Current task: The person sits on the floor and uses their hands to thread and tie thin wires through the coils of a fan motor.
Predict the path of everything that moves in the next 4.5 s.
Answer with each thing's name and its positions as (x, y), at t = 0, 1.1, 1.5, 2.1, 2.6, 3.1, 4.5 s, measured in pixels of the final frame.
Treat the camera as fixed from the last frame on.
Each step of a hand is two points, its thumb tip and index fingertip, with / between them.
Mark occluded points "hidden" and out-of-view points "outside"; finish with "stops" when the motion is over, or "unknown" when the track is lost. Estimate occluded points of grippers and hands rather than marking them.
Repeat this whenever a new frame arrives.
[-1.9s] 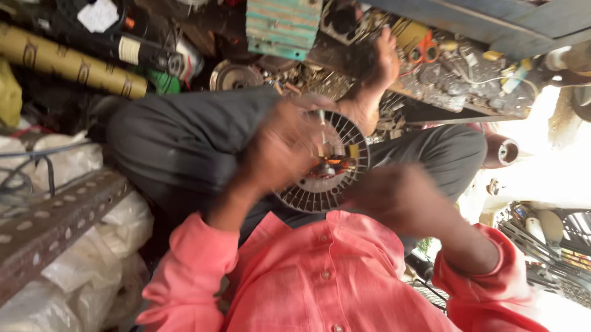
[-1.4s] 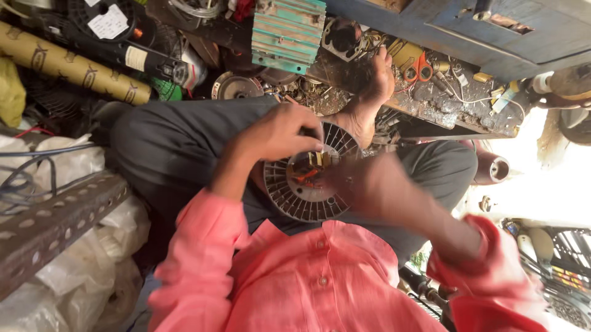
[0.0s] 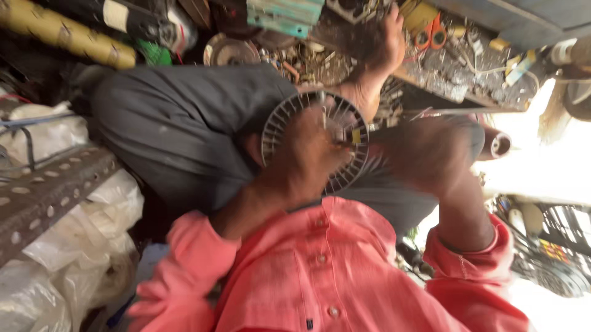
thin copper wire: (368, 149) (341, 163) (357, 86) (377, 130) (356, 84) (364, 166) (358, 156)
left hand: (339, 146)/(340, 132) (331, 108)/(331, 100) (347, 111)/(347, 101) (353, 146)/(352, 134) (354, 106)/(353, 95) (335, 155)/(338, 147) (331, 146)/(329, 139)
right hand: (380, 140)/(388, 137) (360, 166)/(361, 156) (351, 82)/(358, 75) (386, 130)/(392, 128) (363, 83)/(370, 80) (377, 173)/(379, 166) (372, 149)/(382, 150)

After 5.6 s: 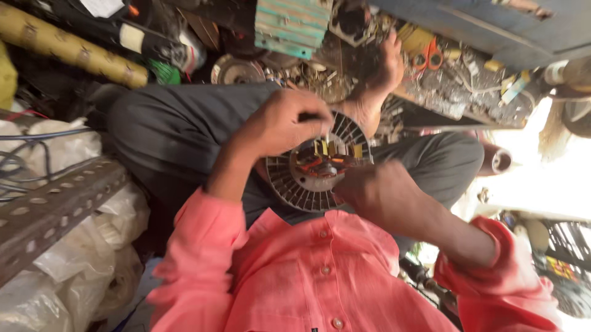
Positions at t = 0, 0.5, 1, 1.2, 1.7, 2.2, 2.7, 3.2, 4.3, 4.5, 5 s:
thin copper wire: (335, 180) (353, 120) (355, 103) (331, 164) (349, 112) (360, 97) (347, 120) (370, 136) (338, 189) (372, 140) (360, 100)
left hand: (332, 138)/(330, 133) (342, 120)/(335, 116) (344, 121)/(340, 117) (331, 136)/(329, 129) (342, 119)/(332, 112) (344, 117)/(345, 110) (345, 158)/(348, 148) (340, 161)/(344, 149) (331, 140)/(330, 132) (349, 173)/(351, 162) (345, 126)/(339, 119)
right hand: (341, 189)/(348, 179) (360, 135)/(359, 120) (352, 107)/(361, 101) (353, 174)/(359, 160) (349, 126)/(359, 120) (354, 105)/(365, 95) (354, 119)/(356, 110) (370, 157)/(368, 149) (354, 195)/(355, 190) (371, 155)/(370, 149) (364, 101)/(378, 82)

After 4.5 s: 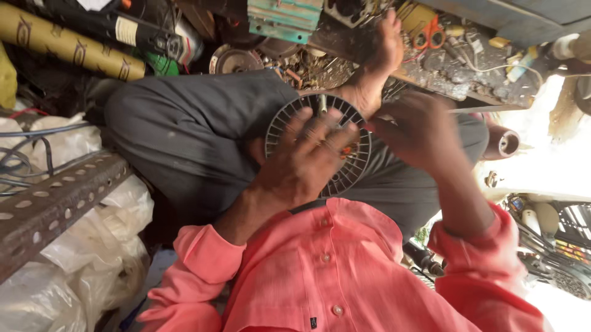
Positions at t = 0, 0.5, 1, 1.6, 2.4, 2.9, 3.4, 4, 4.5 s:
fan motor stator with copper coils and round ribbed housing: (319, 147) (320, 149) (321, 144) (320, 145) (321, 146) (320, 143) (315, 144) (315, 143) (294, 140)
thin copper wire: (367, 125) (351, 84) (363, 93) (371, 130) (337, 90) (354, 112) (355, 159) (347, 172) (314, 137)
left hand: (343, 160)/(343, 148) (338, 112)/(332, 105) (341, 161)/(338, 148) (337, 150)/(340, 139) (328, 113)/(326, 107) (340, 153)/(330, 142) (332, 150)/(328, 141) (325, 153)/(324, 145) (307, 103)/(307, 93)
right hand: (366, 141)/(365, 134) (354, 85)/(367, 64) (366, 100)/(367, 89) (369, 143)/(367, 133) (349, 88)/(349, 84) (358, 114)/(364, 108) (365, 161)/(365, 157) (360, 171)/(359, 169) (327, 149)/(330, 139)

